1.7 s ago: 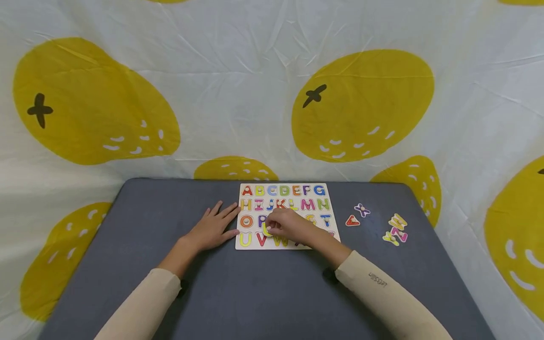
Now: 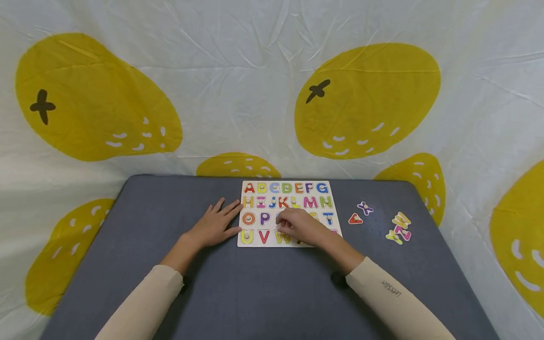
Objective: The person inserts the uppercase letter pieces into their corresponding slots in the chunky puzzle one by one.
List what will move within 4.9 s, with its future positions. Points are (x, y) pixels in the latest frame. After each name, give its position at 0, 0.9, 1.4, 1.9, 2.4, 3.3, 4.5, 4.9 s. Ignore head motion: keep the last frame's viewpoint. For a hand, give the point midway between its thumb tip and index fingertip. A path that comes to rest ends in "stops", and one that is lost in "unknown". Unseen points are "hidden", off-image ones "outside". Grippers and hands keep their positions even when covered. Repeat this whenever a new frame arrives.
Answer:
red letter V piece: (354, 219) (352, 220) (353, 219) (347, 217) (315, 220) (267, 231) (264, 236) (264, 236)
right hand: (282, 229) (358, 218) (361, 221) (355, 218) (323, 220) (272, 232) (287, 229) (327, 219)

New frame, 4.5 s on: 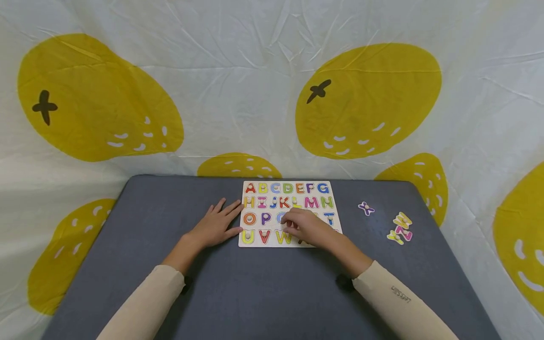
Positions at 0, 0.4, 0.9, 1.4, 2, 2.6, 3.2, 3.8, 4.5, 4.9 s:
yellow-orange letter W piece: (402, 220) (402, 220) (402, 220) (401, 220) (400, 221) (392, 213) (353, 212) (313, 222) (283, 236) (280, 236)
right hand: (288, 229) (328, 219) (379, 215) (409, 215) (408, 223) (400, 215) (364, 215) (321, 225) (291, 239) (288, 240)

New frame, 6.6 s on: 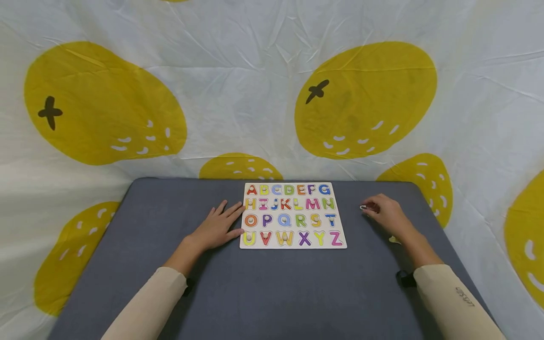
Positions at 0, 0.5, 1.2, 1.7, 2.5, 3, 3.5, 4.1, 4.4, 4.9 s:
purple letter X piece: (365, 208) (367, 209) (355, 213) (332, 221) (305, 237) stops
right hand: (370, 211) (374, 210) (364, 214) (341, 222) (312, 238) (310, 238) (336, 232) (391, 232) (404, 237) (403, 241)

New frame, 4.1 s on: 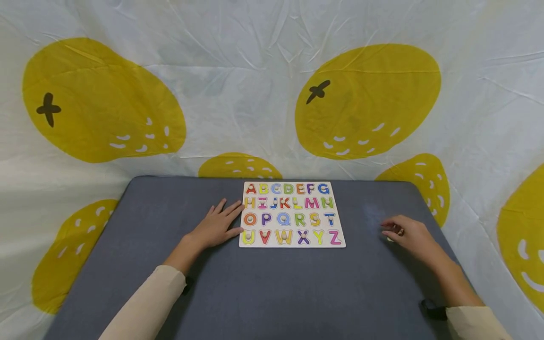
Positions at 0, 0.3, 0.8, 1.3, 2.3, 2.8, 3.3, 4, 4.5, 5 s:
yellow-green letter Y piece: (391, 239) (394, 238) (393, 236) (370, 232) (319, 236) stops
pink letter Z piece: (400, 230) (400, 230) (400, 230) (400, 230) (400, 230) (400, 230) (400, 230) (399, 230) (400, 231) (381, 228)
right hand: (389, 232) (401, 237) (401, 241) (380, 236) (328, 239) (324, 240) (353, 231) (400, 232) (407, 234) (391, 231)

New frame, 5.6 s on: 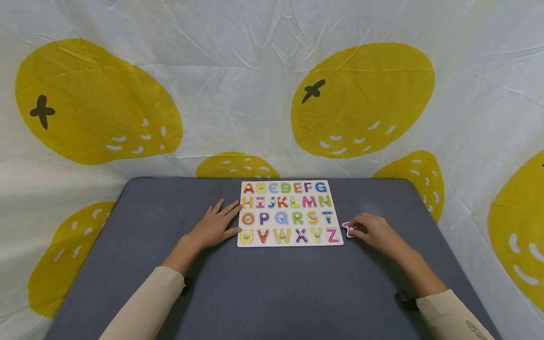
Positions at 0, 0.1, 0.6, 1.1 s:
pink letter Z piece: (348, 230) (344, 231) (333, 235) (332, 235)
right hand: (357, 232) (352, 233) (338, 236) (337, 237)

